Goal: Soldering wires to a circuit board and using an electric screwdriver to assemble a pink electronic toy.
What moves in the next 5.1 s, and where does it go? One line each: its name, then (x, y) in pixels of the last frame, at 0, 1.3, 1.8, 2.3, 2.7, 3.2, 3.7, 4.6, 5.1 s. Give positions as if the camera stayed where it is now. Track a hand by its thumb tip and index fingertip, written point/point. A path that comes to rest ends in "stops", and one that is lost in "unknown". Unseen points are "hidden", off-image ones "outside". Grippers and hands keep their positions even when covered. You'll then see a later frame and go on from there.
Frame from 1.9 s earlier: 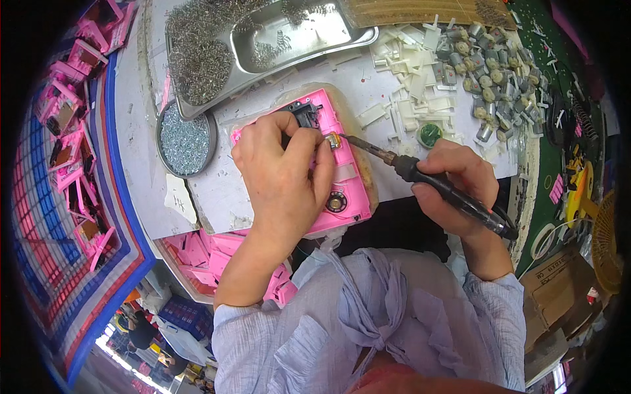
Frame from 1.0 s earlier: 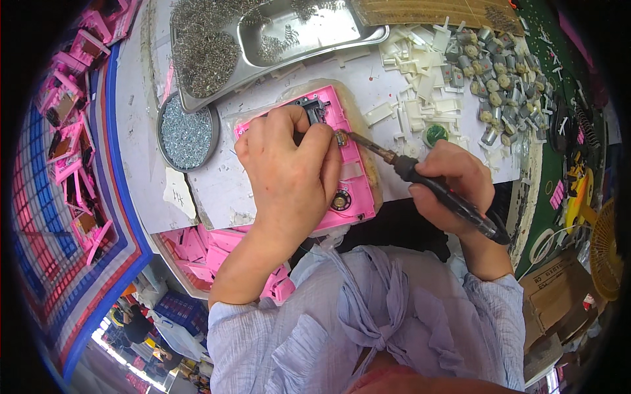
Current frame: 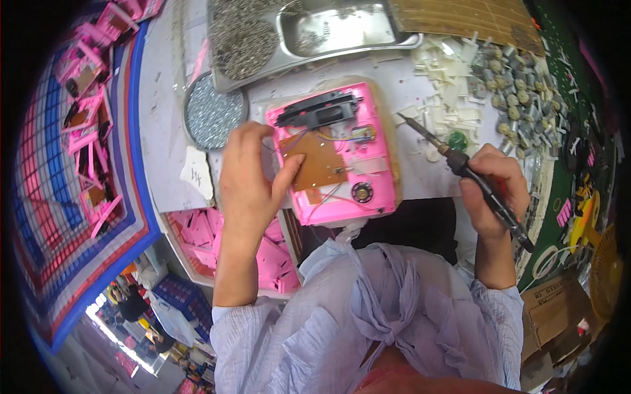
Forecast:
black soldering iron: (471, 178) (339, 107) (334, 135) (433, 153) (406, 189) (400, 186) (408, 187) (404, 174) (424, 180)
left hand: (296, 156)/(271, 133) (313, 134)/(315, 130) (309, 134)/(306, 130) (319, 137)/(312, 137) unknown
right hand: (459, 181)/(473, 162) (319, 125)/(298, 77) (339, 150)/(309, 123) (409, 158)/(422, 131) (394, 183)/(392, 170) (387, 181)/(381, 171) (398, 179)/(387, 167) (393, 170)/(384, 150) (411, 183)/(416, 159)

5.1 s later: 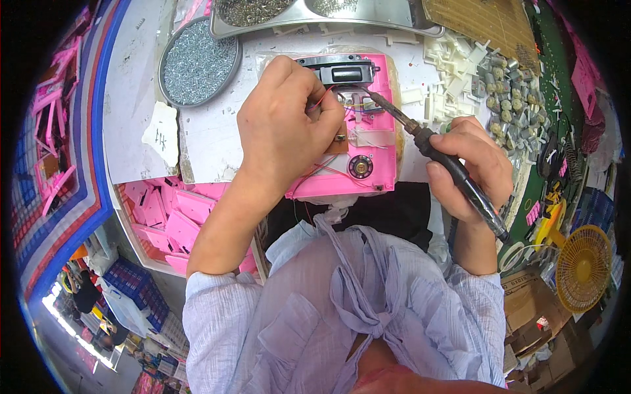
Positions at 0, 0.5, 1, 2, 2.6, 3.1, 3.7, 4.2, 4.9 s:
black soldering iron: (442, 158) (444, 159) (426, 154) (422, 153) (420, 152) (421, 152) (436, 157) (442, 160) (483, 159)
left hand: (325, 97)/(314, 100) (323, 97)/(313, 99) (325, 98)/(314, 99) (326, 98)/(316, 101) (325, 100)/(315, 100) (326, 98)/(316, 101) (327, 99)/(316, 101) (326, 97)/(314, 101) (363, 149)/(372, 135)
right hand: (425, 160)/(439, 136) (428, 158)/(441, 136) (408, 152)/(410, 131) (405, 149)/(405, 128) (403, 146)/(404, 128) (405, 149)/(405, 128) (416, 152)/(425, 129) (421, 155)/(436, 134) (469, 163)/(488, 138)

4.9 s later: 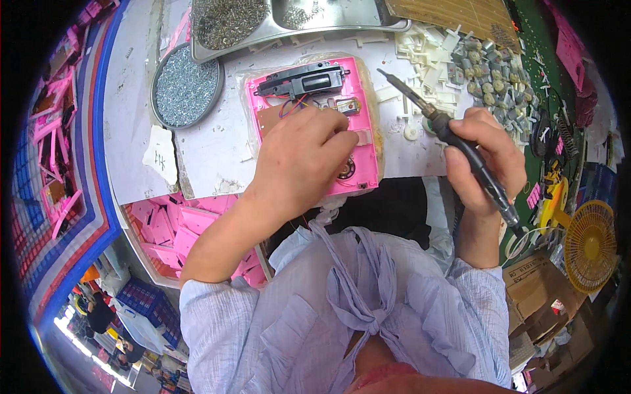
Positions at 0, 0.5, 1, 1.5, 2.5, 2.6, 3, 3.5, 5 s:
black soldering iron: (459, 144) (378, 111) (385, 125) (435, 189) (439, 187) (440, 187) (439, 191) (432, 190) hidden
left hand: (343, 150)/(349, 136) (334, 134)/(332, 126) (335, 138)/(333, 130) (326, 162)/(332, 151) (327, 161)/(332, 153) (327, 162)/(332, 152) (331, 164)/(339, 153) (328, 166)/(340, 155) (314, 165)/(324, 151)
right hand: (447, 150)/(461, 121) (357, 124)/(352, 84) (364, 134)/(365, 98) (424, 191)/(421, 172) (429, 191)/(427, 172) (431, 192)/(430, 173) (427, 196)/(425, 176) (416, 193)/(414, 177) (571, 174)/(567, 163)

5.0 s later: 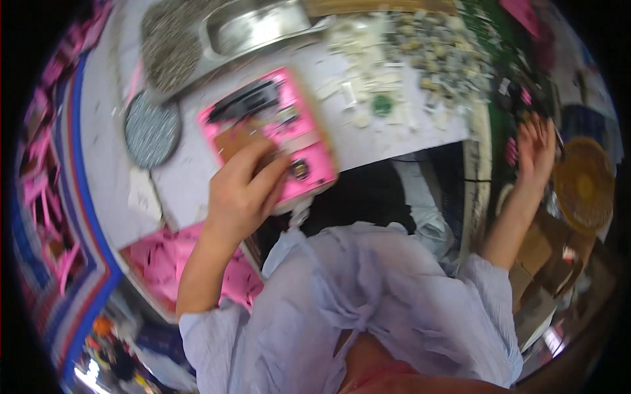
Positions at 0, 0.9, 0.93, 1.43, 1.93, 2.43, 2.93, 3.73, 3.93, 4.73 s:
pink plastic back cover: hidden hidden hidden hidden hidden hidden hidden hidden (514, 21) (263, 116)
left hand: (278, 174)/(282, 159) (278, 140)/(279, 122) (279, 139)/(279, 121) (280, 137)/(281, 118) (284, 137)/(276, 126) (270, 139)/(274, 125) (277, 134)/(268, 118) (281, 107)/(279, 91) (288, 99)/(288, 83) (251, 160)/(228, 125)
right hand: (544, 119)/(538, 109) (300, 116)/(316, 106) (300, 115)/(316, 104) (309, 105)/(322, 100) (311, 106)/(325, 103) (353, 23)/(365, 25) (502, 6)/(509, 6) unknown

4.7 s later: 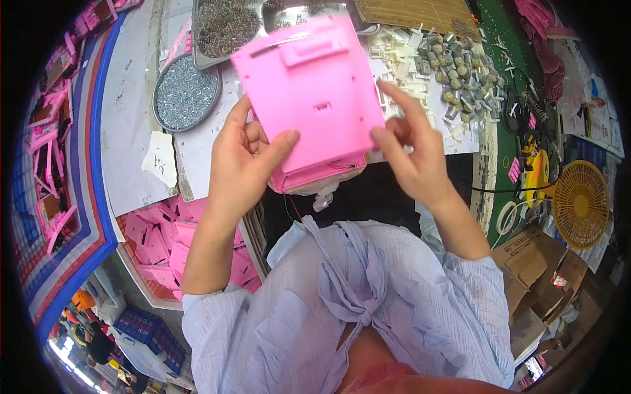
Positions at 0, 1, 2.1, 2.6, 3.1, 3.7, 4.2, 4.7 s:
pink plastic back cover: (312, 95) (307, 124) stops
left hand: (294, 131)/(273, 97) (268, 165)/(257, 126) (194, 102)/(192, 102) (188, 99)/(186, 101) (261, 102)/(248, 106) (337, 114)/(329, 106) (232, 101)/(216, 93) (175, 110)/(174, 110)
right hand: (375, 134)/(380, 89) (351, 143)/(336, 115) (238, 90)/(236, 81) (192, 75)/(191, 68) (325, 54)/(325, 48) (332, 62)/(326, 54) (311, 30)/(309, 25) (187, 89)/(187, 85)

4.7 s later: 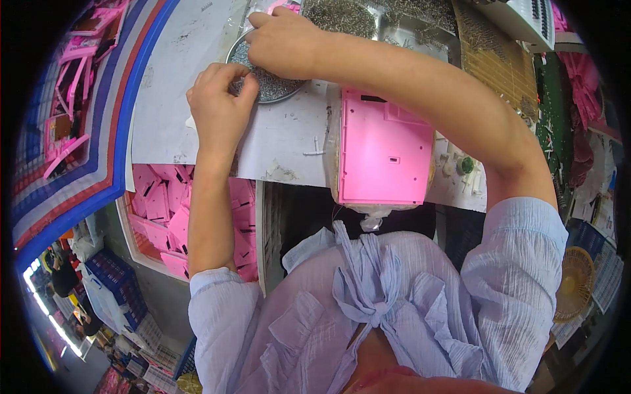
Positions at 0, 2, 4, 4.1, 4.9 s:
left hand: (249, 78)/(247, 77) (362, 152)/(360, 157) (400, 187)/(400, 181) (399, 186)/(399, 179) (262, 57)/(251, 63)
right hand: (266, 61)/(267, 56) (538, 31)/outside (536, 250)/(538, 199) (535, 249)/(537, 197) (534, 226)/(533, 191)

